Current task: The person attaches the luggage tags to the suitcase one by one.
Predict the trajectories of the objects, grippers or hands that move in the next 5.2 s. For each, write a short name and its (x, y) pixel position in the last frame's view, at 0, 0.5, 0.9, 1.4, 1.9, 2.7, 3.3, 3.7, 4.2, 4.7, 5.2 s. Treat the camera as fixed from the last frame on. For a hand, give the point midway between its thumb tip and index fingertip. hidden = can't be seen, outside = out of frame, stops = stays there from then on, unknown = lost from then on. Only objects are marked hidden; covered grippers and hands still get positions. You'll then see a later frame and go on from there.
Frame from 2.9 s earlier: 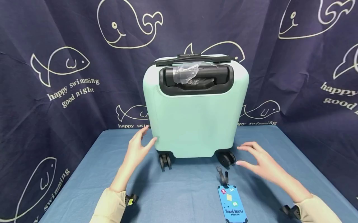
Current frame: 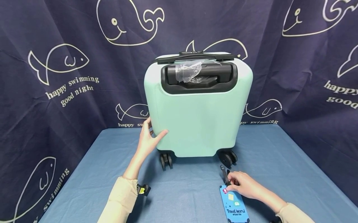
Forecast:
blue luggage tag with black strap: (234, 205) (234, 201) (235, 200) (235, 199) (234, 196) (237, 188) (238, 183) (239, 180) (241, 174) (241, 169) (242, 162)
right hand: (232, 188) (232, 183) (231, 183) (233, 181) (233, 178) (238, 174) (240, 169) (242, 166) (246, 161) (248, 156) (250, 148)

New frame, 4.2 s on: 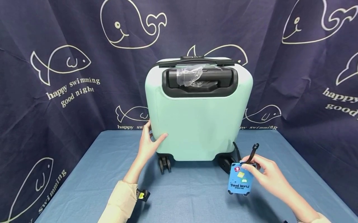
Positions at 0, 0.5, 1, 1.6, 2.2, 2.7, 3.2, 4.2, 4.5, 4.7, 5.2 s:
blue luggage tag with black strap: (241, 178) (240, 173) (241, 166) (245, 157) (244, 145) (244, 130) (241, 117) (227, 94) (224, 87) (225, 84) (223, 80)
right hand: (245, 166) (247, 160) (249, 153) (255, 142) (256, 128) (258, 113) (255, 98) (234, 71) (230, 63) (229, 59) (223, 56)

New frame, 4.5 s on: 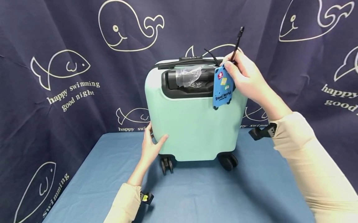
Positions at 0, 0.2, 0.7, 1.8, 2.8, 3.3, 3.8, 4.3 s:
blue luggage tag with black strap: (223, 87) (224, 84) (222, 79) (220, 79) (215, 76) (213, 74) stops
right hand: (228, 63) (227, 59) (220, 56) (213, 62) (210, 59) stops

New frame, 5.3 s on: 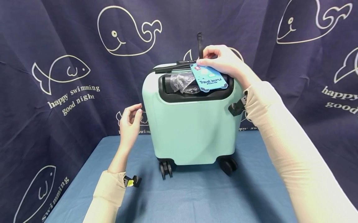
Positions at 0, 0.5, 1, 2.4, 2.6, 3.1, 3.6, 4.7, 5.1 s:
left hand: (143, 108) (145, 95) (147, 80) (180, 63) (184, 63) (194, 62) (196, 64) (200, 63) (201, 62)

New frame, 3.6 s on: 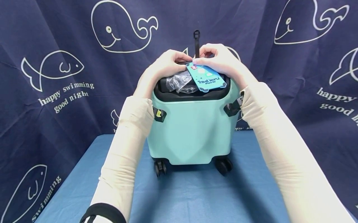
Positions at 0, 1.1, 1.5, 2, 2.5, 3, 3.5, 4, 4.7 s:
left hand: (193, 63) (196, 62) (197, 61) (192, 58) (193, 60) (194, 58) (196, 57) stops

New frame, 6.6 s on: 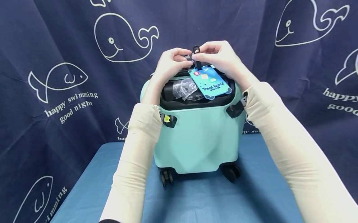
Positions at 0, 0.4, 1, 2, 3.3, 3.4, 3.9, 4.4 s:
left hand: (195, 56) (193, 59) (192, 60) (195, 60) (196, 60) (197, 59) (201, 59) (201, 62)
right hand: (199, 56) (200, 55) (201, 49) (197, 55) stops

